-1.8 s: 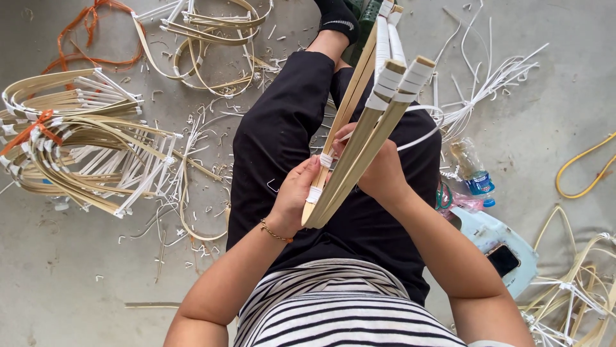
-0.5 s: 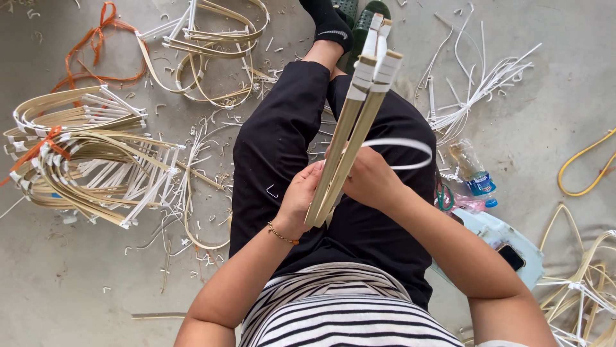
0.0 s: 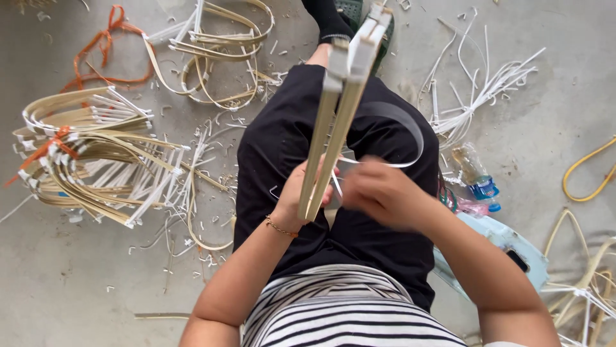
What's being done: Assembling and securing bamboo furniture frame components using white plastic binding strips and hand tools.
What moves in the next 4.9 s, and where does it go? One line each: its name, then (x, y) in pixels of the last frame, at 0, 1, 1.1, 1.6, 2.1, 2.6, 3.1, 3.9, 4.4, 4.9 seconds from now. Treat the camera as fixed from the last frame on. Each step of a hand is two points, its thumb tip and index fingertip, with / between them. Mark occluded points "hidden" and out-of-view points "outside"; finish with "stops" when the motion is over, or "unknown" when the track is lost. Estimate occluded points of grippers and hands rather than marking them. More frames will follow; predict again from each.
U-shaped bamboo frame with white crossbars: (337, 120) (291, 120) (318, 135) (334, 114) (332, 114) (343, 97) (349, 106) (326, 111) (317, 114) (385, 154)
white plastic binding strip: (409, 159) (391, 174) (395, 201) (418, 228) (424, 186) (427, 197) hidden hidden hidden hidden
green-handled scissors: (447, 193) (447, 193) (447, 193) (420, 204) (450, 249) (445, 226) (433, 228) (447, 224) stops
left hand: (319, 160)/(330, 161) (342, 159)/(351, 162) (352, 159)/(358, 165) (387, 164)/(391, 162) (398, 151)/(400, 155) (406, 160)/(408, 167) (403, 172)/(404, 174) (306, 134)/(305, 136) (293, 153)/(298, 153) (389, 196)/(385, 184)
right hand: (351, 200)/(347, 194) (388, 210)/(382, 212) (421, 187)/(415, 184) (422, 211)/(427, 199) (428, 243)/(431, 223) (414, 233)/(431, 204) (406, 224)/(423, 202) (380, 182)/(383, 181) (381, 184)/(376, 176) (390, 200)/(389, 194)

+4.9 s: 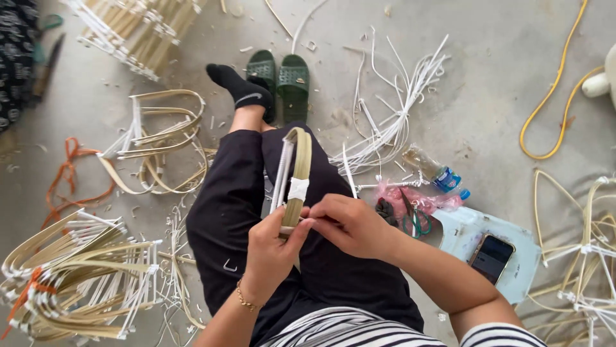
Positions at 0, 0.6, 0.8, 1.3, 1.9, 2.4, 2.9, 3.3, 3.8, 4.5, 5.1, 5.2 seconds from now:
U-shaped bamboo frame with white crossbars: (295, 181) (230, 198) (251, 208) (237, 236) (245, 220) (234, 224) (244, 235) (247, 229) (243, 234) (249, 234) (250, 219) (249, 222)
white plastic binding strip: (348, 173) (337, 108) (378, 71) (312, 150) (330, 261) (280, 301) (233, 141) (245, 241) (265, 274) (256, 235) (231, 243) (261, 272)
left hand: (308, 221)/(304, 210) (183, 222)/(213, 230) (194, 215)/(213, 237) (221, 234)/(226, 245) (238, 211)/(248, 222) (233, 231)/(236, 211) (241, 248)/(231, 231) (243, 240)/(245, 229) (243, 245)/(242, 231) (246, 248)/(246, 236) (244, 230)/(248, 223) (241, 232)/(244, 222)
right hand: (317, 222)/(315, 216) (503, 177)/(495, 186) (337, 130)/(335, 121) (274, 177)/(265, 176) (251, 233)/(248, 240) (245, 228)/(243, 235) (244, 205)/(258, 207) (256, 234)/(249, 235) (240, 239)/(248, 236) (261, 220)/(266, 224) (244, 242)/(233, 244) (252, 258)/(244, 257)

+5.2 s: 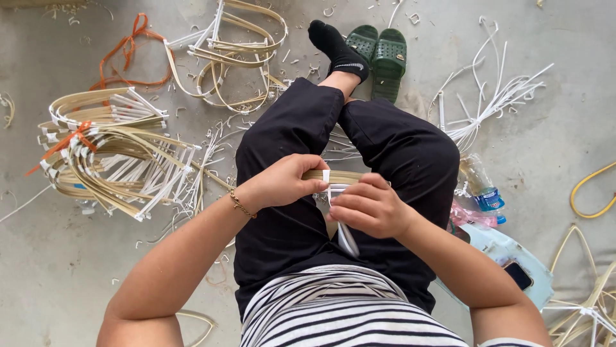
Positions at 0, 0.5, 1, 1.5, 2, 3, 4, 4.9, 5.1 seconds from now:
U-shaped bamboo frame with white crossbars: (335, 179) (339, 188) (335, 184) (342, 188) (341, 151) (347, 151) (347, 141) (362, 148) (372, 153)
white plastic binding strip: (342, 229) (329, 121) (338, 227) (338, 129) (305, 100) (321, 174) (319, 171) (339, 146) (339, 153)
left hand: (326, 185)/(327, 177) (327, 201)/(330, 183) (327, 191)/(332, 177) (326, 203)/(330, 183) (287, 137)/(299, 123) (310, 171)/(326, 178) (313, 167)/(328, 175) stops
right hand: (333, 214)/(332, 209) (325, 156)/(329, 167) (332, 218)/(331, 213) (332, 152)/(333, 163) (418, 103)/(406, 103) (330, 167)/(334, 155) (326, 175)/(328, 166) (326, 165)/(330, 159) (326, 172)/(328, 166)

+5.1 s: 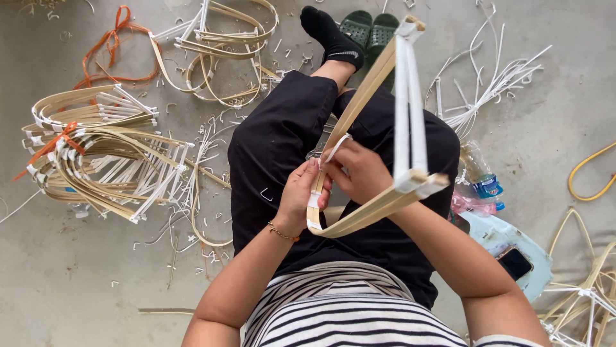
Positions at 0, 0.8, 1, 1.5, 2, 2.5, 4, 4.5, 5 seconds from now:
U-shaped bamboo frame with white crossbars: (371, 145) (382, 148) (385, 147) (390, 146) (393, 141) (276, 95) (293, 135) (276, 115) (300, 150)
white plastic binding strip: (337, 146) (346, 144) (338, 147) (340, 147) (339, 142) (297, 195) (378, 214) (391, 229) (383, 241)
green-handled scissors: hidden hidden hidden hidden hidden hidden (429, 204) (424, 226) (416, 218)
left hand: (311, 159)/(325, 172) (313, 160)/(327, 173) (311, 158)/(324, 170) (315, 159)/(328, 171) (310, 155)/(329, 162) (279, 143)/(297, 142) (376, 152)/(381, 152) (385, 159)/(391, 170) (381, 176)/(384, 187)
right hand: (324, 165)/(326, 159) (331, 155)/(333, 150) (324, 166)/(326, 158) (328, 164)/(328, 158) (323, 178)/(328, 164) (361, 216)/(361, 218) (431, 216)/(438, 203) (408, 237)/(427, 209) (394, 227)/(414, 200)

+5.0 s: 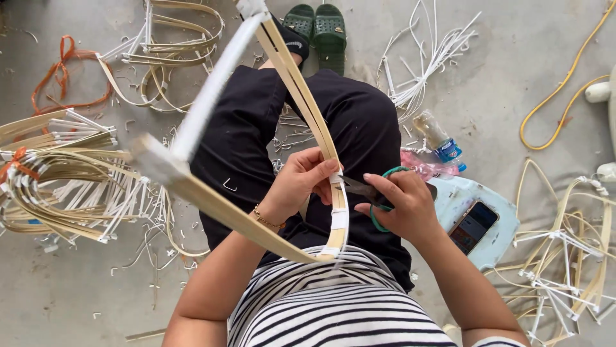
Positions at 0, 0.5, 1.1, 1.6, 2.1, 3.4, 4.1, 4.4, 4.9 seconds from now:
U-shaped bamboo frame with white crossbars: (250, 149) (323, 115) (346, 164) (351, 187) (329, 196) (306, 207) (321, 205) (337, 197) (235, 139)
white plastic binding strip: (346, 222) (255, 104) hidden hidden hidden hidden hidden hidden hidden
green-handled scissors: (377, 196) (413, 154) (414, 163) (416, 172) stops
left hand: (332, 160)/(338, 170) (314, 158)/(325, 149) (301, 179)/(288, 149) (326, 218)/(309, 179) (265, 160)/(271, 157) (363, 222)/(361, 215) (357, 224)/(372, 207) (337, 173)/(353, 155) (254, 118)/(260, 121)
right hand: (359, 208)/(368, 177) (406, 167)/(418, 146) (393, 155)/(378, 137) (392, 169)/(374, 154) (369, 236)/(366, 204) (376, 205)/(379, 224) (384, 208)/(375, 227) (404, 191)/(406, 188) (372, 221)/(374, 215)

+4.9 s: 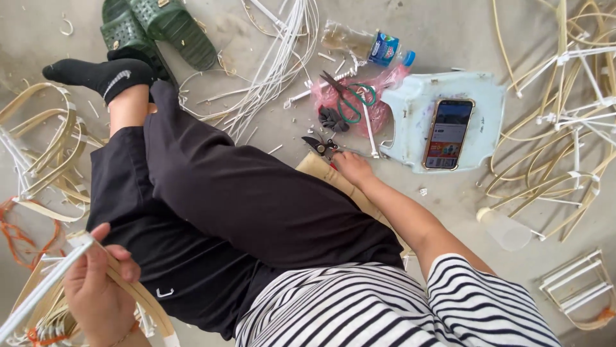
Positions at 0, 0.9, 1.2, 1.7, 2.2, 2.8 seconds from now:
U-shaped bamboo frame with white crossbars: (87, 289) (184, 343) outside outside outside (233, 342)
red-handled pruning shears: (327, 152) (322, 167) (287, 238) (291, 241) (291, 243) (296, 205)
left hand: (87, 247)/(102, 235) (194, 245)/(203, 211) (210, 260)/(224, 246) (225, 259)/(238, 254) (225, 257)/(240, 246) (226, 251)/(237, 238)
right hand: (337, 165)/(336, 158) (340, 218)/(316, 184) (319, 276)/(262, 227) (323, 271)/(266, 228) (322, 277)/(266, 230) (307, 232)/(295, 208)

